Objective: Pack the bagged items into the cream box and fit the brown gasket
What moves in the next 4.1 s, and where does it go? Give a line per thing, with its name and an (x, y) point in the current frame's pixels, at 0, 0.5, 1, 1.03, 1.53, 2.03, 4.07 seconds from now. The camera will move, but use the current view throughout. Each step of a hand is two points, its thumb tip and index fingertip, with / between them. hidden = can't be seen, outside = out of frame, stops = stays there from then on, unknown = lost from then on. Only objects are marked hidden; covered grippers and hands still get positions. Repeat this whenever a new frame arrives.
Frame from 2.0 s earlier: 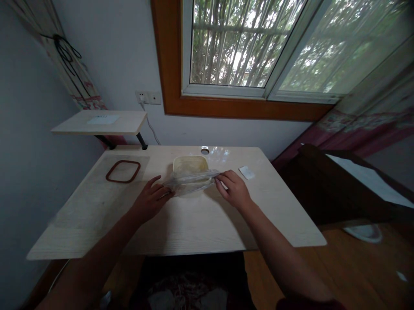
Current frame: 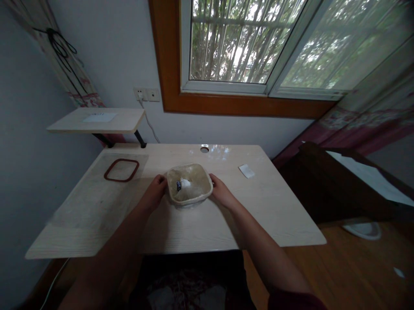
left hand: (173, 180)/(169, 180) (174, 202)/(166, 185) (170, 196)/(163, 188) (171, 198)/(164, 188) (172, 197)/(167, 185) (164, 191)/(166, 183) (174, 176)/(174, 181)

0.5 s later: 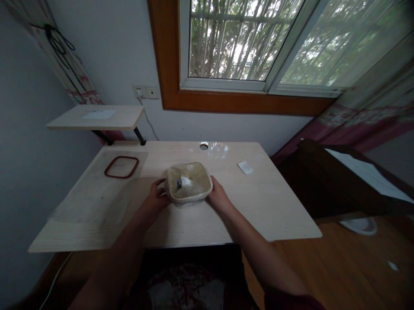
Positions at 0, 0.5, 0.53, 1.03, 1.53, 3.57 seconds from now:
left hand: (174, 197)/(165, 181) (169, 191)/(163, 183) (171, 192)/(163, 184) (172, 192)/(167, 180) (163, 187)/(166, 179) (174, 171)/(173, 176)

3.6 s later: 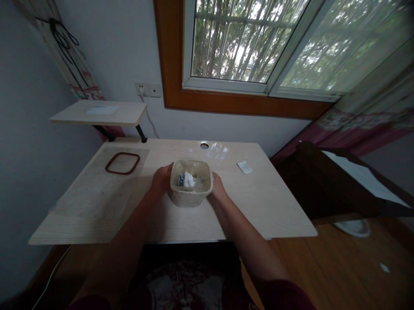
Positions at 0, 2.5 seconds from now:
left hand: (175, 168)/(175, 173) (190, 183)/(191, 183)
right hand: (206, 170)/(203, 171) (207, 189)/(206, 190)

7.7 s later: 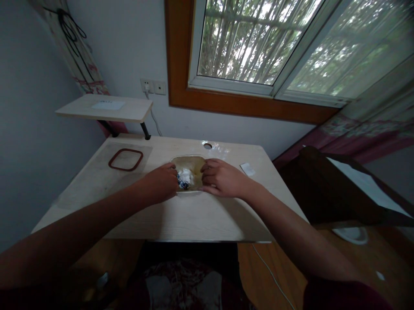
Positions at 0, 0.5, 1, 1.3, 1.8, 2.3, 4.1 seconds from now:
cream plastic box: (189, 176) (189, 177) (182, 181) (184, 181) (188, 182) (188, 181) (190, 179)
right hand: (200, 190)/(204, 186) (205, 192)/(199, 189) (200, 193)/(195, 188) (201, 192)/(200, 183) (193, 196)/(207, 169) (195, 198)/(204, 173) (205, 192)/(206, 192)

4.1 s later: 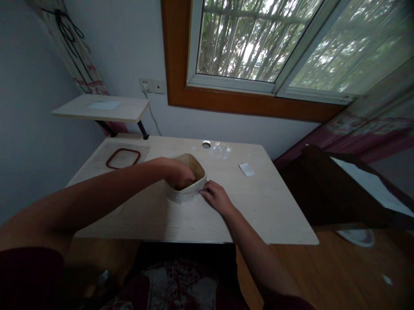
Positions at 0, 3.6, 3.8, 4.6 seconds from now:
cream plastic box: (186, 179) (189, 167) stops
brown square gasket ring: (123, 159) (123, 159) (121, 159) (141, 148)
left hand: (185, 186)/(188, 187) (133, 168)/(130, 165) (133, 170)/(130, 168) (148, 163)/(147, 161)
right hand: (200, 192)/(202, 193) (212, 185)/(208, 177) stops

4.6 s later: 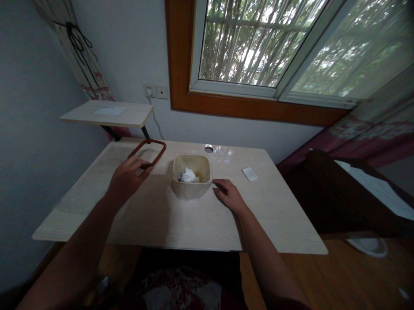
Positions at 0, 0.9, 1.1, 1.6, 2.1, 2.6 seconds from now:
brown square gasket ring: (146, 154) (194, 167) stops
left hand: (151, 168)/(150, 166) (214, 183)/(207, 181) (216, 186)/(208, 180) (176, 163)/(178, 157) (178, 164)/(177, 153) (177, 163)/(178, 152)
right hand: (216, 189)/(212, 182) (217, 190)/(212, 183) (217, 190)/(211, 183) (226, 178)/(223, 168) (209, 170)/(204, 154) (205, 173)/(203, 161)

